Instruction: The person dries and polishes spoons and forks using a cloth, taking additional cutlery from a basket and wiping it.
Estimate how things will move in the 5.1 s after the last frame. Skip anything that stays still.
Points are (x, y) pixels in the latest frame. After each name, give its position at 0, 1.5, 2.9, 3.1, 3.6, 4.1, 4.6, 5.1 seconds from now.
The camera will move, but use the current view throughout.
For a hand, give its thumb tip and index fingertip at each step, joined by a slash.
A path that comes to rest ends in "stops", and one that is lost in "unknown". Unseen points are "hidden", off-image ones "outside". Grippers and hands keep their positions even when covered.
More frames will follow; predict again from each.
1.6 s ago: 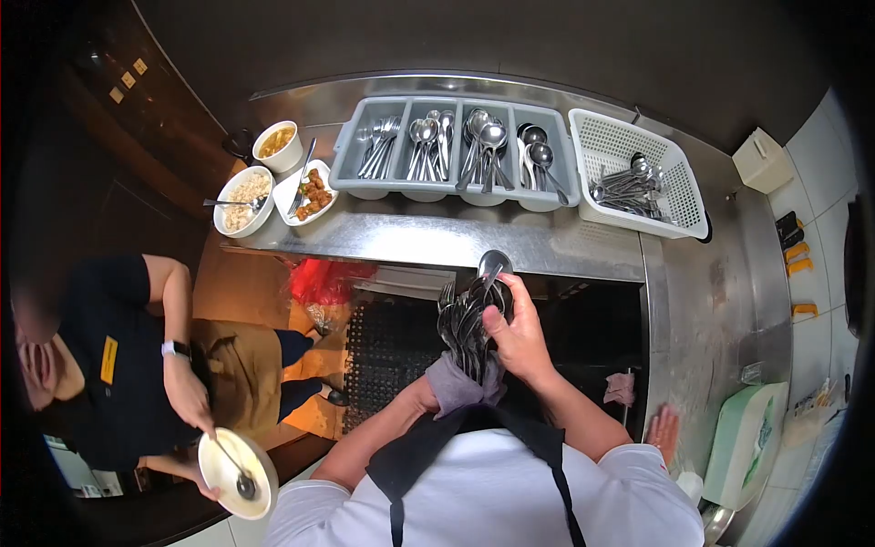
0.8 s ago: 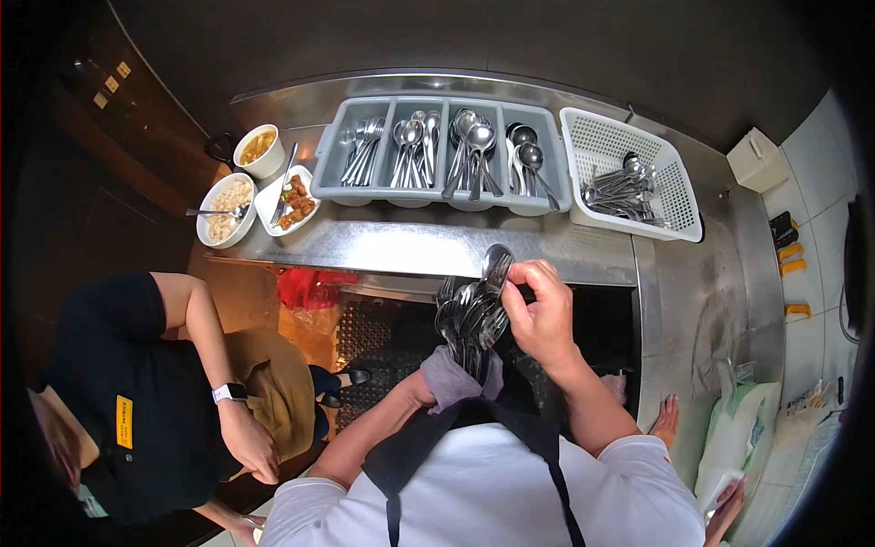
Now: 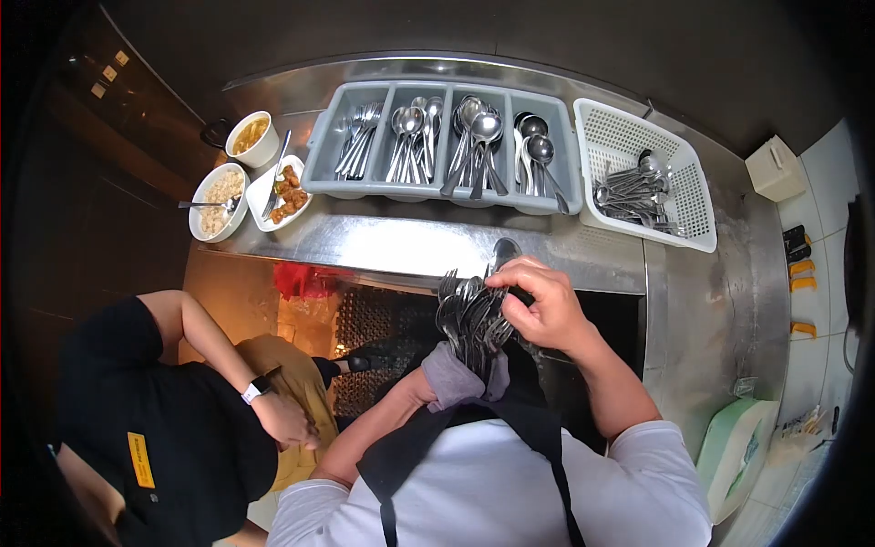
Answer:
purple-grey cloth: (459, 376) (455, 371) (439, 401) (432, 404) (432, 399) (445, 397) stops
bunch of steel spoons and forks: (474, 316) (467, 308) (457, 342) (445, 346) (447, 342) stops
left hand: (486, 370)/(498, 346) (477, 375)/(486, 359) (470, 388)/(480, 376) (466, 383)/(477, 370) (463, 381)/(468, 363) (469, 395)/(476, 375) stops
right hand: (511, 298)/(497, 281) (499, 309)/(505, 298) (492, 284)/(489, 260) (506, 332)/(478, 266) (498, 320)/(463, 281) (453, 339)/(475, 288) (510, 314)/(493, 274) (468, 310)/(481, 306)

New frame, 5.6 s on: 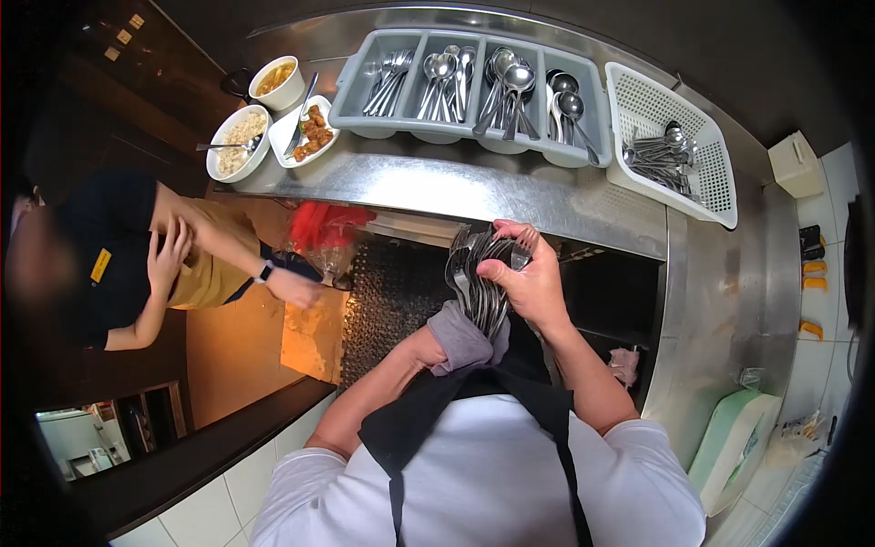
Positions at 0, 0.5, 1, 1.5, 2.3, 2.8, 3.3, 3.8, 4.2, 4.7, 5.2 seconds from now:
purple-grey cloth: (465, 339) (461, 343) (439, 330) (419, 328) (452, 349) (559, 371) (615, 320) (590, 264) (591, 241) (589, 234) (565, 241)
bunch of steel spoons and forks: (481, 276) (477, 280) (454, 259) (387, 264) (403, 303) (461, 261) (515, 232) (537, 232) (547, 219) (557, 204) (502, 183)
left hand: (487, 344)/(497, 318) (489, 350)/(499, 319) (463, 330)/(469, 312) (398, 319)/(413, 296) (418, 366)/(431, 355) (455, 325)/(466, 318) (525, 295)/(531, 273) (558, 301)/(558, 281) (571, 294)/(562, 251) (575, 275)/(571, 268) (544, 231)/(543, 226)
right hand: (478, 267)/(498, 238) (519, 247)/(507, 221) (481, 282)/(453, 275) (469, 357)/(456, 333) (520, 356)/(524, 346) (621, 365)/(627, 348) (676, 338)/(684, 320) (585, 224)/(584, 218) (583, 196)/(581, 189) (569, 200)/(567, 194) (548, 224)/(547, 214)

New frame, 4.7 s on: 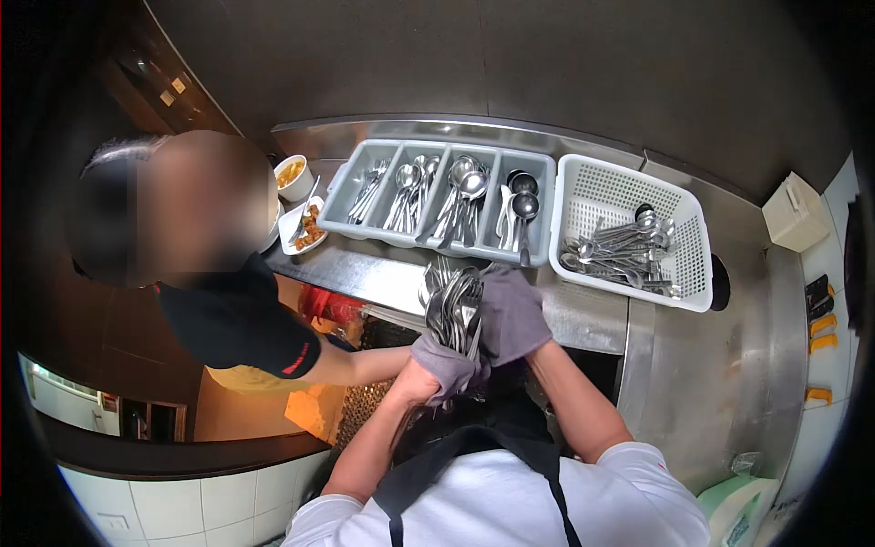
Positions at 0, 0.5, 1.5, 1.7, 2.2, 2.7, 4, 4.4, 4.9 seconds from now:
purple-grey cloth: (492, 335) (469, 340) (340, 268) (350, 262) (382, 250) (377, 243) (344, 263) (359, 248) (358, 269)
bunch of steel spoons and forks: (454, 309) (407, 291) (306, 255) (322, 250) (353, 248) (342, 253) (308, 251) (311, 260) (319, 252)
steel fork: hidden (474, 270) (329, 185) hidden hidden hidden hidden hidden hidden
left hand: (465, 369)/(464, 363) (443, 331)/(444, 327) (321, 285)/(323, 285) (340, 289)/(338, 291) (371, 278)/(375, 275) (361, 288)/(366, 285) (331, 278)/(333, 276) (329, 285)/(335, 287) (338, 275)/(346, 276)
right hand: (482, 303)/(482, 298) (458, 325)/(457, 315) (334, 247)/(340, 237) (351, 242)/(355, 241) (363, 222)/(367, 214) (365, 224)/(368, 214) (335, 253)/(338, 239) (370, 207)/(372, 192) (352, 246)/(355, 238)

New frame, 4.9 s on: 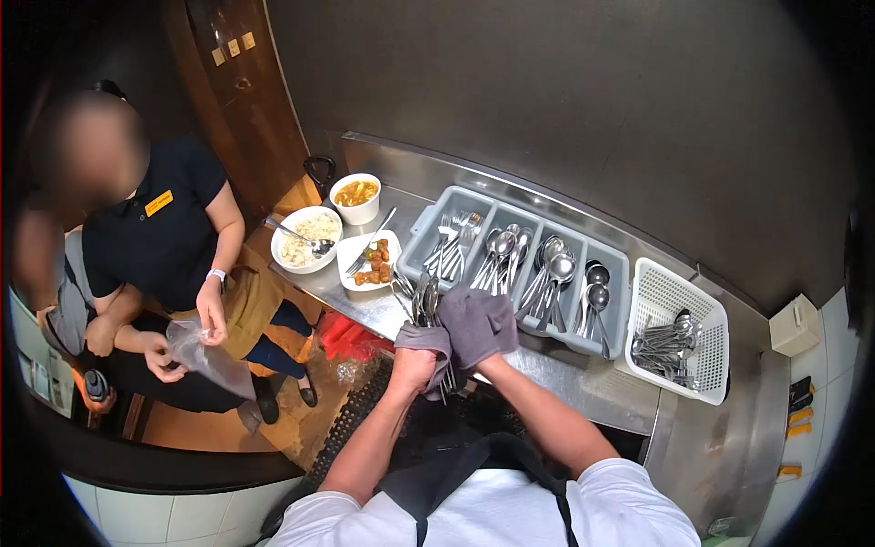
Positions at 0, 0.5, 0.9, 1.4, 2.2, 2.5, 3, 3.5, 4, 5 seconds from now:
purple-grey cloth: (463, 334) (448, 330) (480, 328) (445, 328) (472, 317) (460, 321) (443, 326) (460, 323) (442, 321) (472, 320)
bunch of steel spoons and forks: (421, 305) (410, 305) (439, 325) (408, 295) (425, 305) (424, 302) (412, 296) (423, 304) (410, 294) (436, 306)
left hand: (441, 336)/(449, 339) (433, 335)/(439, 334) (461, 359)/(461, 348) (431, 322)/(437, 319) (449, 339)/(451, 336) (446, 334)/(447, 329) (420, 324)/(429, 323) (442, 334)/(445, 337) (427, 323)/(432, 320) (452, 343)/(452, 334)
right hand: (459, 306)/(463, 299) (441, 332)/(439, 321) (481, 285)/(484, 278) (437, 304)/(442, 298) (465, 282)/(472, 271) (451, 296)/(457, 292) (434, 311)/(439, 302) (457, 291)/(461, 290) (436, 296)/(438, 291) (474, 272)/(475, 271)

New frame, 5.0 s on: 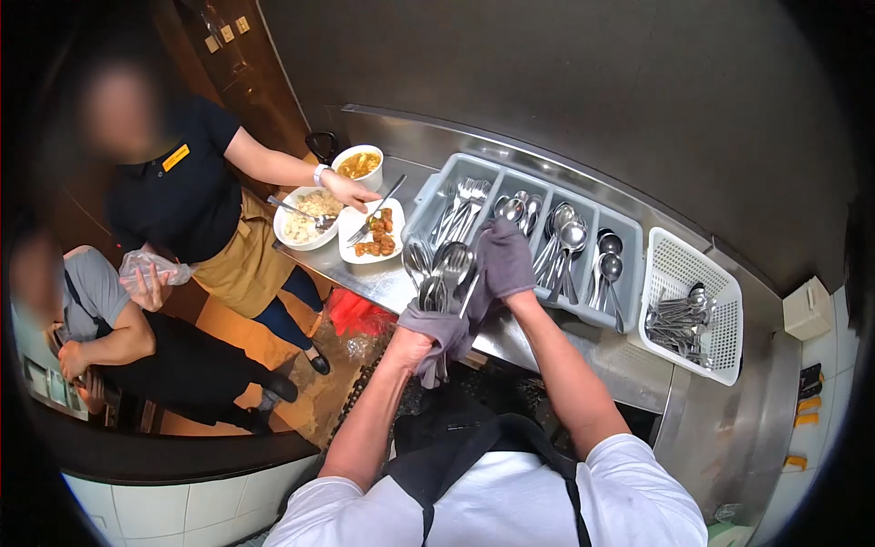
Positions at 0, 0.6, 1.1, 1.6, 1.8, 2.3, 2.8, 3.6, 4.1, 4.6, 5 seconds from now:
purple-grey cloth: (479, 294) (516, 318) (525, 320) (510, 325) (511, 322) (520, 324) (509, 329) (524, 311) (556, 311) (572, 330) (558, 341)
bunch of steel spoons and forks: (440, 280) (500, 270) (506, 285) (494, 291) (484, 298) (489, 309) (495, 284) (495, 291) (528, 299) (557, 314) (550, 294)
large steel serving spoon: hidden hidden hidden hidden hidden hidden hidden hidden hidden (590, 297) (575, 272)
left hand: (458, 319)/(458, 309) (512, 312)/(519, 308) (514, 329)/(518, 322) (504, 337)/(506, 331) (494, 341)/(496, 338) (491, 350)/(496, 340) (503, 322)/(506, 319) (508, 329)/(513, 321) (535, 334)/(539, 318) (563, 348)/(570, 325) (558, 327)/(559, 324)
right hand: (481, 243)/(481, 241) (520, 285)/(516, 282) (528, 309)/(533, 306) (514, 314)/(517, 308) (518, 297)/(517, 290) (529, 295)/(534, 294) (518, 306)/(519, 300) (527, 288)/(530, 282) (568, 287)/(569, 277) (604, 282)/(603, 280) (569, 313)/(567, 309)

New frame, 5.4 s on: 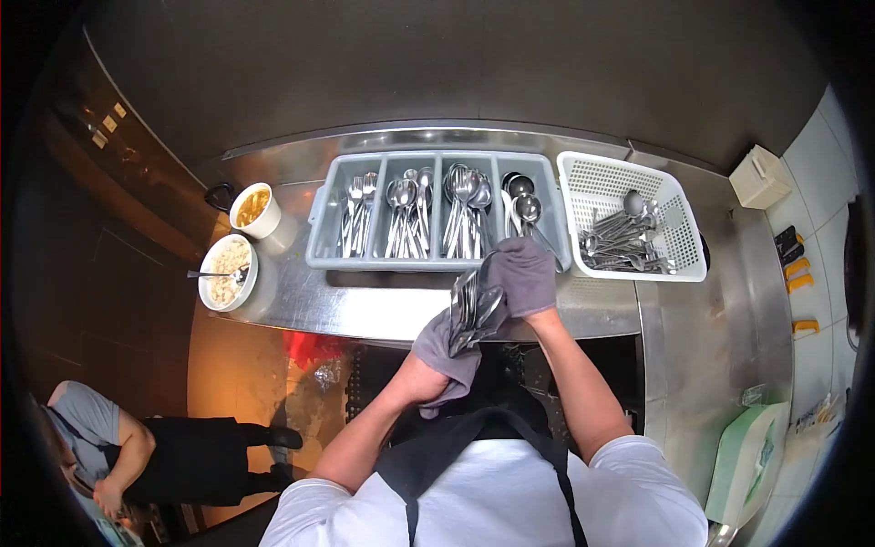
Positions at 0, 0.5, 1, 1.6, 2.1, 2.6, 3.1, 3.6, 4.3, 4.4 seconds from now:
purple-grey cloth: (495, 304) (458, 311) (451, 337) (471, 324) (464, 315) (444, 306) (435, 322) (438, 325) (440, 314) (439, 313)
bunch of steel spoons and forks: (472, 313) (420, 288) (416, 341) (424, 321) (422, 288) (393, 289) (394, 299) (397, 305) stops
large steel serving spoon: (477, 238) (480, 239) (449, 217) (449, 217) (449, 217) hidden hidden hidden hidden hidden
large steel serving spoon: hidden hidden hidden hidden (471, 251) (458, 217) (465, 194) stops
left hand: (476, 350)/(482, 317) (447, 323)/(451, 314) (434, 374)/(436, 355) (438, 371)/(444, 365) (445, 336)/(452, 331) (421, 315)/(433, 307) (433, 338)/(442, 336) (428, 346)/(432, 354) (424, 348)/(431, 341) (424, 347)/(431, 340)
right hand: (504, 257)/(503, 241) (455, 275)/(454, 268) (473, 297)/(457, 297) (469, 291)/(472, 277) (470, 267)/(480, 263) (458, 239)/(449, 246) (428, 306)/(432, 301) (433, 287)/(427, 281) (429, 288)/(427, 272) (429, 289)/(427, 272)

